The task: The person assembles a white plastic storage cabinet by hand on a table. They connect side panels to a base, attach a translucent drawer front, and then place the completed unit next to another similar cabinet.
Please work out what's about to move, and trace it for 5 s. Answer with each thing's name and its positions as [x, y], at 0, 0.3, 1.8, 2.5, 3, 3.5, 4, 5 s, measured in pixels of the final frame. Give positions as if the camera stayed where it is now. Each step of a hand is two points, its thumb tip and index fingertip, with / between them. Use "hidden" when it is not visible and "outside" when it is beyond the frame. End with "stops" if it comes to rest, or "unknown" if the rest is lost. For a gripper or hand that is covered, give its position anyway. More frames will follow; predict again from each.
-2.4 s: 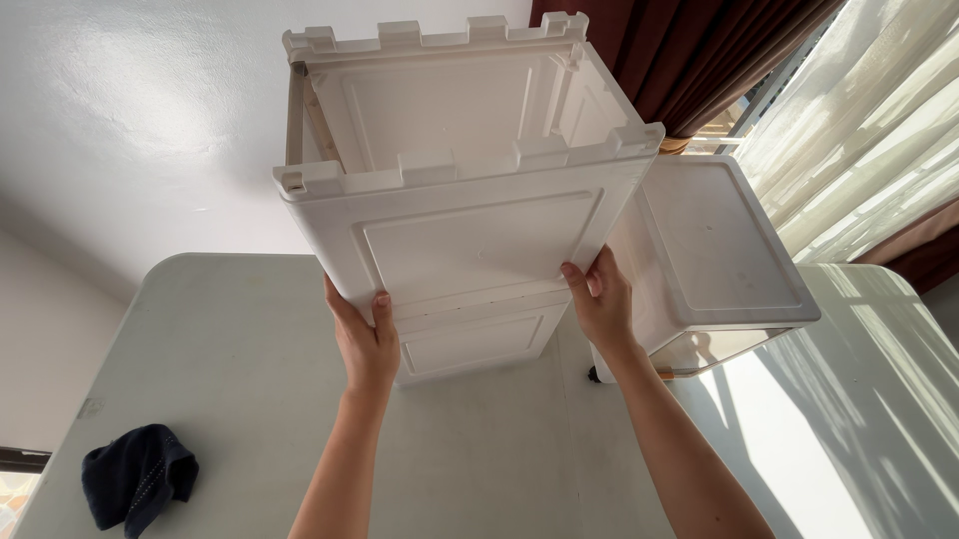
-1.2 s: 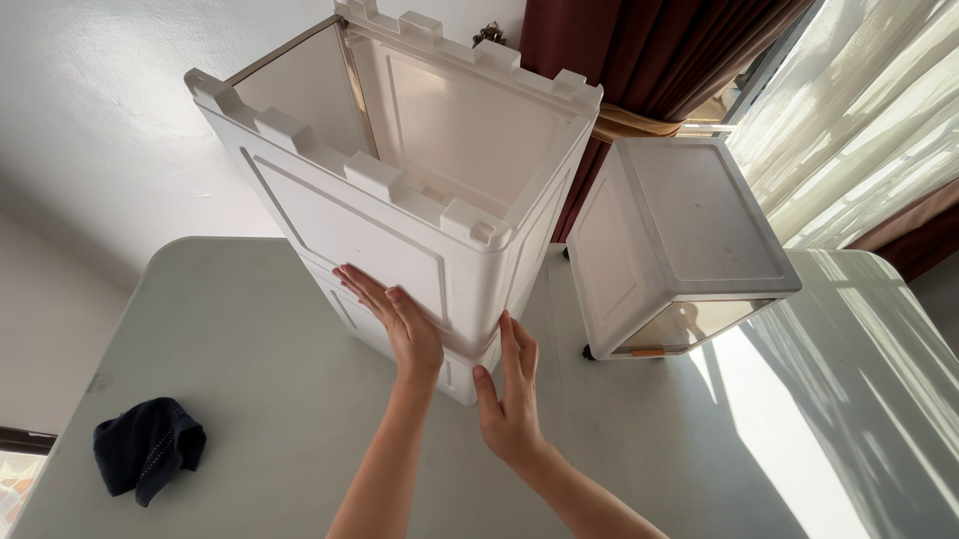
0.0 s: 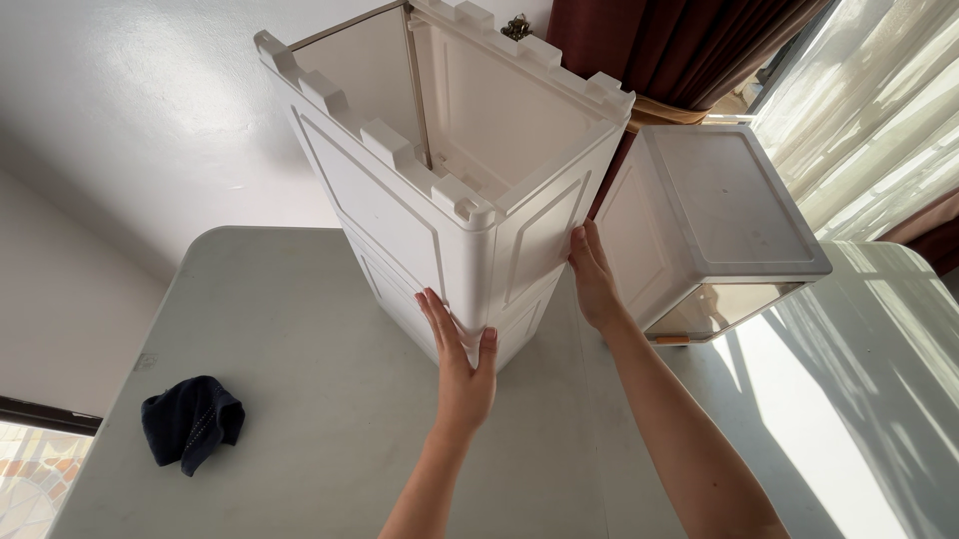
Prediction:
tall white two-tier open-top cabinet: [457, 210] [466, 209] [433, 210] [450, 212] [449, 206] [442, 209] [450, 214] [440, 198]
left hand: [491, 327]/[425, 290] [478, 320]/[400, 275] [371, 278]/[347, 248] [361, 321]/[348, 294] [439, 350]/[364, 318] [382, 303]/[319, 294] [385, 309]/[327, 304] [430, 293]/[390, 268]
right hand: [582, 229]/[559, 218] [557, 267]/[560, 243] [459, 350]/[495, 305] [523, 278]/[557, 242] [571, 226]/[568, 212] [543, 272]/[568, 243] [547, 278]/[574, 249] [478, 372]/[510, 323]

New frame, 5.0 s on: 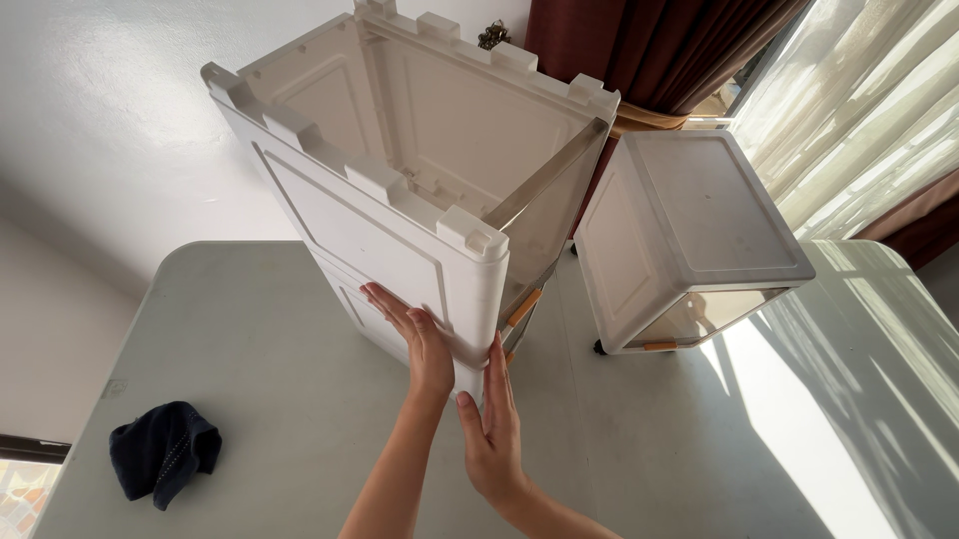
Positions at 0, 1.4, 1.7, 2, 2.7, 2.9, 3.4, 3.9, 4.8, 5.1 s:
tall white two-tier open-top cabinet: [420, 210] [480, 207] [476, 210] [472, 205] [478, 199] [479, 201] [482, 198] [479, 193] [480, 201] [485, 201]
left hand: [413, 309]/[370, 284] [382, 269]/[385, 230] [401, 270]/[361, 205] [416, 216]/[346, 153] [404, 216]/[356, 152] [405, 217]/[360, 152] [446, 222]/[372, 154] [438, 233]/[373, 179] [431, 334]/[404, 298] [438, 353]/[409, 319]
right hand: [466, 391]/[498, 338] [441, 382]/[443, 329] [498, 279]/[491, 252] [441, 186]/[435, 140] [439, 206]/[422, 174] [440, 204]/[423, 174] [447, 203]/[425, 172] [459, 201]/[425, 165] [615, 271]/[613, 208] [560, 326]/[559, 270]

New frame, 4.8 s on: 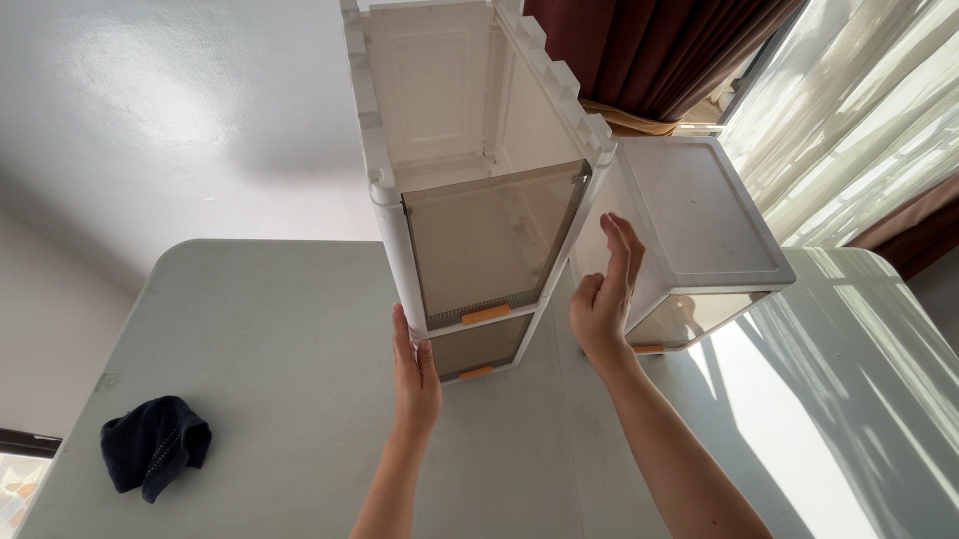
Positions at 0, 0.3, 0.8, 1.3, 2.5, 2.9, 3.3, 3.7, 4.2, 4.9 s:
tall white two-tier open-top cabinet: [472, 210] [477, 210] [437, 216] [414, 221] [382, 210] stops
small white lidded cabinet on wheels: [682, 246] [682, 246] [682, 246] [682, 246] [682, 246] [676, 251] [693, 253] [661, 259] [572, 265] [547, 263]
left hand: [423, 340]/[397, 304] [430, 359]/[402, 324] [389, 353]/[362, 316] [363, 352]/[343, 312] [540, 383]/[542, 352] [626, 347]/[622, 313] [653, 334]/[620, 280] [619, 344]/[585, 292] [532, 352]/[501, 300] [347, 315]/[313, 283]
right hand: [603, 279]/[601, 218] [552, 333]/[551, 279] [497, 338]/[510, 291] [477, 347]/[494, 298] [741, 314]/[776, 279] [719, 316]/[732, 264] [722, 306]/[725, 270] [693, 315]/[692, 278] [616, 317]/[616, 278] [612, 288]/[619, 256]

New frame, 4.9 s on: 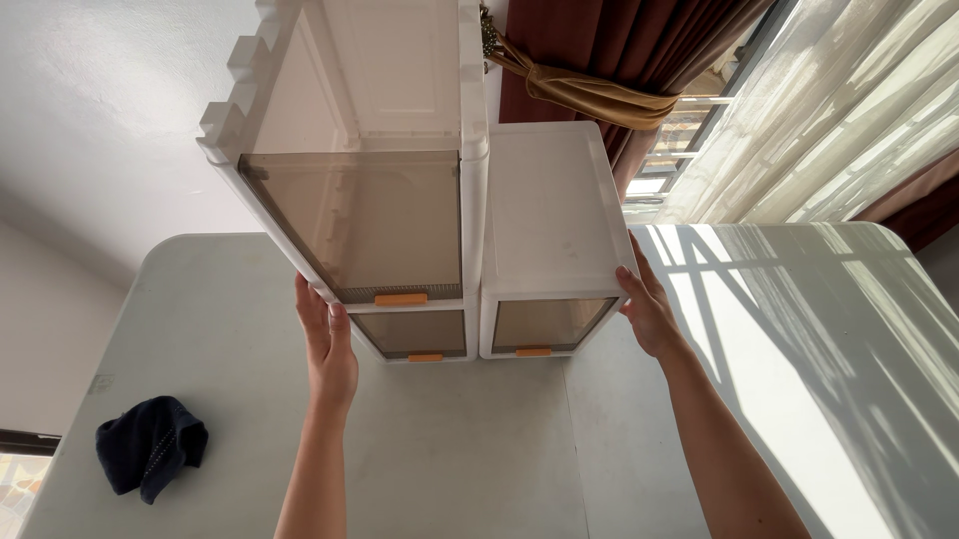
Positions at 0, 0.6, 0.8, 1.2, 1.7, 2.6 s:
tall white two-tier open-top cabinet: [367, 195] [324, 186] [305, 183] [283, 180] [284, 180] [263, 195]
small white lidded cabinet on wheels: [550, 243] [512, 239] [495, 238] [477, 236] [473, 240] [468, 249]
left hand: [337, 303]/[301, 270] [291, 293]/[259, 258] [276, 291]/[243, 257] [264, 285]/[221, 255] [284, 290]/[230, 271] [235, 387]/[97, 306]
right hand: [621, 268]/[627, 234] [581, 260]/[591, 225] [565, 258]/[575, 223] [552, 255]/[562, 221] [551, 252]/[554, 224] [688, 253]/[793, 158]

